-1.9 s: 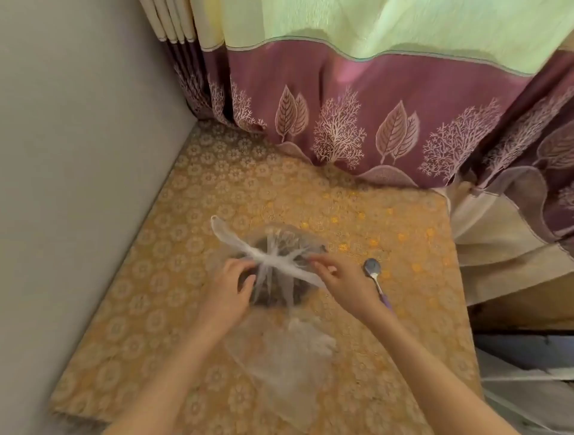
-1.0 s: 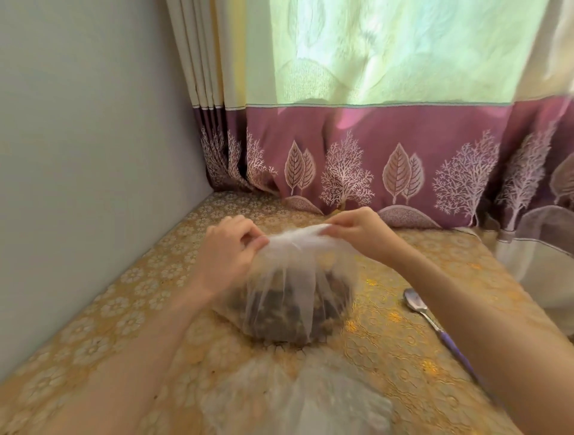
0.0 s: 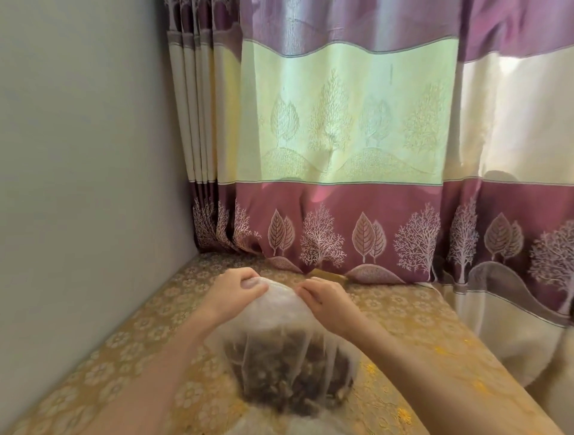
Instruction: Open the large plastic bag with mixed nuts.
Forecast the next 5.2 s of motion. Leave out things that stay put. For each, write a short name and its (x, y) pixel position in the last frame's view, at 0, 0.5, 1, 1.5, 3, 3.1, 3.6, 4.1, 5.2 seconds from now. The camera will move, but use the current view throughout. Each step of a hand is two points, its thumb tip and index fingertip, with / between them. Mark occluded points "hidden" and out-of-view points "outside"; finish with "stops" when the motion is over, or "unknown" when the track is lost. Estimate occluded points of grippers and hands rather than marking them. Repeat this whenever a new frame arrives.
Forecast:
large plastic bag of mixed nuts: (285, 350) (283, 324) (283, 340) (284, 349) (294, 369) (293, 366) (289, 348) stops
left hand: (266, 283)/(264, 287) (205, 254)/(216, 253) (234, 263)/(231, 247) (199, 303)/(200, 309) (255, 330)/(252, 326) (239, 314)/(239, 330) (223, 307)/(229, 305) (249, 299)/(252, 289) (244, 333)/(234, 365)
right hand: (295, 286)/(293, 292) (349, 242)/(342, 254) (271, 287)/(280, 299) (322, 320)/(334, 296) (327, 330)/(338, 335) (331, 329)/(336, 336) (322, 303)/(317, 304) (315, 304)/(305, 292) (327, 333)/(339, 340)

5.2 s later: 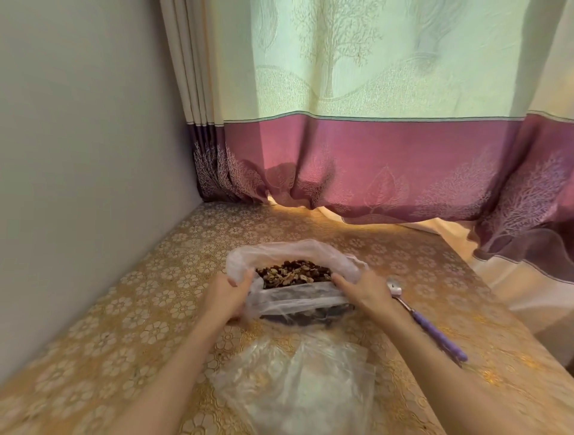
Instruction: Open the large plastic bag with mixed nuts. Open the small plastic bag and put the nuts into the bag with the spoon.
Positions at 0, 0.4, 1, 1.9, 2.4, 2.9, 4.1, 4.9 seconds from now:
small clear plastic bag: (325, 384) (325, 384) (325, 384) (325, 384) (325, 384) (325, 384) (317, 388) (321, 286)
left hand: (252, 271)/(244, 298) (218, 269)/(223, 264) (219, 287)/(223, 285) (235, 252)/(245, 258) (261, 259)/(263, 252) (258, 244)/(262, 239) (288, 363)/(300, 340) (262, 318)/(272, 305)
right hand: (334, 271)/(345, 278) (373, 275)/(366, 270) (368, 270)/(367, 268) (345, 258)/(339, 261) (321, 257)/(327, 263) (321, 244)/(320, 252) (319, 367)/(326, 347) (365, 283)/(356, 285)

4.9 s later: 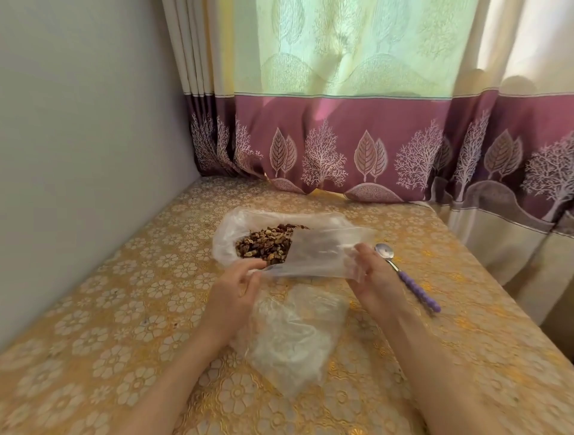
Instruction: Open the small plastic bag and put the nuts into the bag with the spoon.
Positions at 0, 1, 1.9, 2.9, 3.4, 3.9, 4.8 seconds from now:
small clear plastic bag: (316, 254) (274, 266) (298, 257) (302, 261) (308, 258) (295, 265) (285, 275)
left hand: (260, 273)/(270, 261) (313, 278)/(303, 285) (314, 281)/(315, 283) (301, 278)/(303, 290) (313, 291)/(300, 299) (267, 255)/(269, 258) (255, 252)/(260, 262)
right hand: (356, 244)/(347, 245) (300, 290)/(305, 295) (299, 291)/(301, 290) (303, 282)/(303, 287) (340, 263)/(339, 264) (337, 268)/(333, 273) (314, 278)/(316, 260)

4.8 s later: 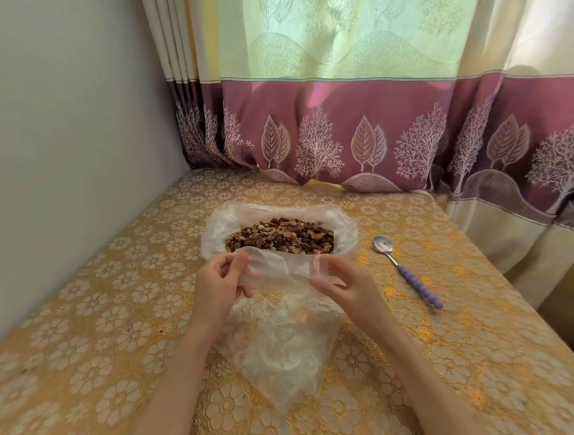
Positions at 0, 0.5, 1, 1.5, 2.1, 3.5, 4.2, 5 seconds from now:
small clear plastic bag: (280, 271) (277, 275) (284, 287) (254, 270) (245, 266) (227, 261) (222, 260) (201, 262)
spoon with purple handle: (404, 271) (404, 271) (404, 271) (398, 264) (388, 240) (341, 236) (336, 226) (237, 216)
left hand: (244, 252)/(251, 262) (281, 271)/(254, 232) (315, 312)/(304, 253) (282, 279)/(262, 241) (270, 268)/(248, 238) (245, 262)/(227, 241) (243, 258)/(228, 244) (223, 244)/(209, 236)
right hand: (309, 278)/(310, 258) (305, 290)/(303, 260) (298, 301)/(294, 289) (401, 263)/(413, 257) (386, 246)/(393, 245) (357, 225)/(344, 237) (363, 214)/(345, 227) (258, 205)/(250, 210)

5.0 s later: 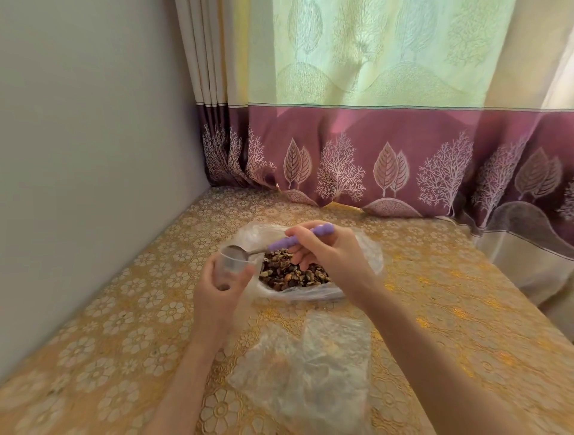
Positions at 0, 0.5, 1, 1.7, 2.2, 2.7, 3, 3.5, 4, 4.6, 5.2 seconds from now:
small clear plastic bag: (232, 285) (244, 287) (246, 285) (251, 286) (247, 290) (240, 291) (245, 291) (245, 286) (245, 288) (245, 289) (239, 293)
spoon with purple handle: (280, 244) (370, 241) (365, 252) (372, 248) (301, 241) (328, 224) (378, 250) (354, 254) (363, 253) (310, 234) (301, 232)
left hand: (256, 268)/(238, 258) (267, 269)/(246, 257) (266, 269)/(246, 255) (274, 274)/(251, 254) (268, 274)/(250, 257) (260, 269)/(244, 257) (267, 269)/(246, 253) (270, 267)/(249, 252) (270, 268)/(250, 250) (266, 268)/(245, 248) (258, 268)/(242, 257)
right hand: (295, 231)/(286, 236) (382, 219)/(371, 241) (372, 236)/(359, 254) (394, 236)/(375, 250) (320, 219)/(304, 242) (355, 205)/(335, 228) (388, 230)/(376, 251) (360, 245)/(349, 255) (380, 243)/(364, 253) (337, 216)/(320, 234) (329, 219)/(315, 231)

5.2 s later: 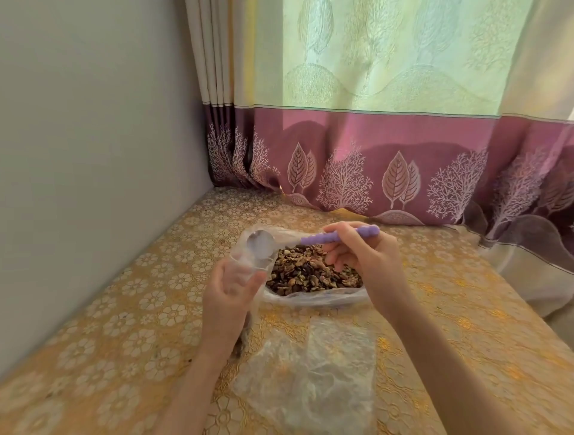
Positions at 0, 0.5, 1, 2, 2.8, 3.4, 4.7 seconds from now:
spoon with purple handle: (312, 239) (380, 255) (358, 261) (329, 236) (355, 235) (364, 263) (314, 235)
right hand: (338, 226)/(323, 237) (389, 233)/(380, 254) (365, 250)/(353, 260) (357, 219)/(341, 238) (376, 215)/(361, 233) (379, 249)/(363, 263) (341, 215)/(324, 234)

